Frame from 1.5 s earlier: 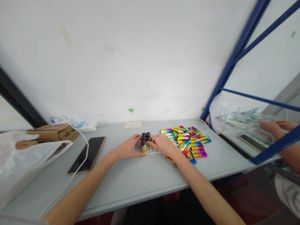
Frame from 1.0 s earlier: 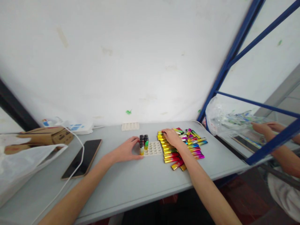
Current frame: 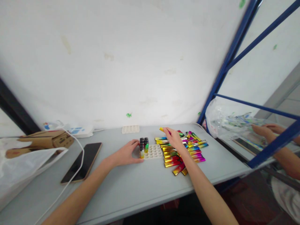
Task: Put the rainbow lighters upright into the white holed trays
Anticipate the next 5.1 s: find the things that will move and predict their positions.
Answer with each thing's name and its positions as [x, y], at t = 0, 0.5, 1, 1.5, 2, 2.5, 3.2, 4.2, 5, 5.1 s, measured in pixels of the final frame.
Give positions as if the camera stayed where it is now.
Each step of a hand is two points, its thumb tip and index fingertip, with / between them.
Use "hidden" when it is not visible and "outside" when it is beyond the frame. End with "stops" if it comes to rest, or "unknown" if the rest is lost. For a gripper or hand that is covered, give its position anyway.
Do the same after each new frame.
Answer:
magenta and gold lighter: [165, 131] [159, 138] [163, 139] [154, 142] [148, 149] [147, 150] [147, 150] [147, 150] [147, 150] hidden
silver and gold lighter: hidden hidden hidden hidden hidden [172, 134] [171, 130] [162, 140] [148, 153] [147, 152]
right hand: [163, 128]/[161, 131] [156, 132]/[156, 139] [157, 134]/[162, 141] [152, 138]/[156, 144] [146, 152]/[149, 151] [172, 134]/[169, 131] [170, 127]/[171, 131] [157, 137]/[161, 144] [145, 153]/[149, 153] [144, 153]/[147, 153]

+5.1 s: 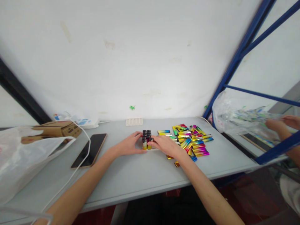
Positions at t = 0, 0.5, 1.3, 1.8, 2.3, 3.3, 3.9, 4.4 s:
green and gold lighter: hidden hidden [170, 122] [158, 129] [161, 133] [152, 135] stops
right hand: [147, 145]/[150, 144] [145, 150]/[153, 150] [170, 119]/[167, 120] [156, 125]/[154, 129] [159, 126]/[162, 138] [153, 136]/[153, 134] [168, 128]/[166, 128] [169, 133]/[168, 132]

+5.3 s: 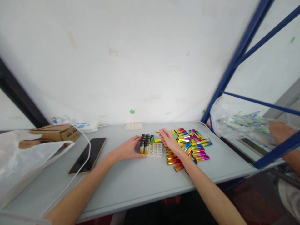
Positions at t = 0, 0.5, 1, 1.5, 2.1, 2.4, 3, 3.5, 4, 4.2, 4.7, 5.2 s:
gold metallic lighter: [163, 137] [164, 135] [154, 141] [152, 142] [152, 142] [152, 142] [152, 142] [152, 142] [152, 142] hidden hidden hidden
blue and gold lighter: [160, 131] [160, 131] [160, 131] [160, 131] [162, 125] [165, 128] [164, 132] [162, 135] [155, 145] [153, 145] stops
right hand: [158, 129]/[161, 136] [158, 132]/[164, 139] [152, 140]/[158, 145] [152, 140]/[157, 145] [162, 129]/[161, 128] [163, 125]/[164, 129] [161, 124]/[160, 137] [160, 127]/[156, 137] [152, 141]/[157, 145] [151, 143]/[156, 146] [151, 143]/[159, 148] [180, 140]/[180, 140]

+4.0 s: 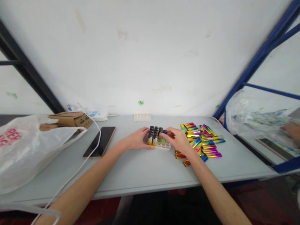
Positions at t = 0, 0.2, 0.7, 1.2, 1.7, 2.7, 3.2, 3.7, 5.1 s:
magenta and gold lighter: hidden hidden hidden [194, 132] [190, 127] [172, 131] [176, 131] hidden [159, 139]
right hand: [160, 134]/[165, 138] [159, 135]/[164, 139] [159, 136]/[167, 141] [189, 134]/[189, 134] [187, 118]/[189, 121] [167, 128]/[169, 132] [174, 120]/[176, 135] unknown

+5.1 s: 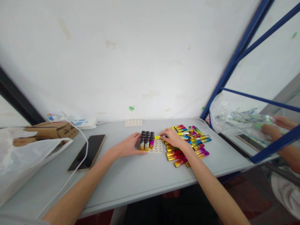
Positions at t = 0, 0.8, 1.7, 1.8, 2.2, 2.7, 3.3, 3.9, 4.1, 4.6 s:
silver and gold lighter: [160, 137] [168, 132] [167, 132] [166, 133] [153, 145] [152, 146] stops
green and gold lighter: hidden hidden hidden hidden [174, 131] [174, 131] [168, 130] [165, 131] [165, 130] [165, 133]
right hand: [160, 138]/[161, 138] [165, 124]/[166, 132] [165, 124]/[163, 136] [164, 126]/[159, 134] [152, 140]/[156, 143] [152, 143]/[158, 147] [170, 132]/[167, 128] [165, 123]/[163, 127] [162, 124]/[162, 131] [159, 130]/[163, 137]

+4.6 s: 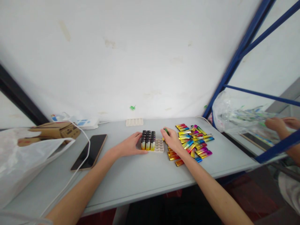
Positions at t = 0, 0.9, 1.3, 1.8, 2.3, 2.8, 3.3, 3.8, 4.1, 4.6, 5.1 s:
green and gold lighter: [166, 132] [158, 135] [156, 135] [156, 135] [156, 135] [156, 135] [156, 135] [156, 135] [156, 135] hidden hidden
green and gold lighter: hidden hidden [169, 138] [170, 129] [171, 133] [172, 133] [168, 133] [160, 138] [155, 139] stops
gold metallic lighter: hidden hidden hidden hidden hidden hidden hidden hidden hidden [172, 140] [167, 132]
right hand: [160, 129]/[164, 136] [156, 140]/[158, 139] [168, 137]/[166, 136] [169, 130]/[166, 130] [168, 125]/[169, 132] [169, 125]/[172, 136] [168, 125]/[163, 136] [158, 134]/[161, 138] [153, 138]/[157, 140] [175, 141]/[172, 139] [170, 133]/[169, 133]

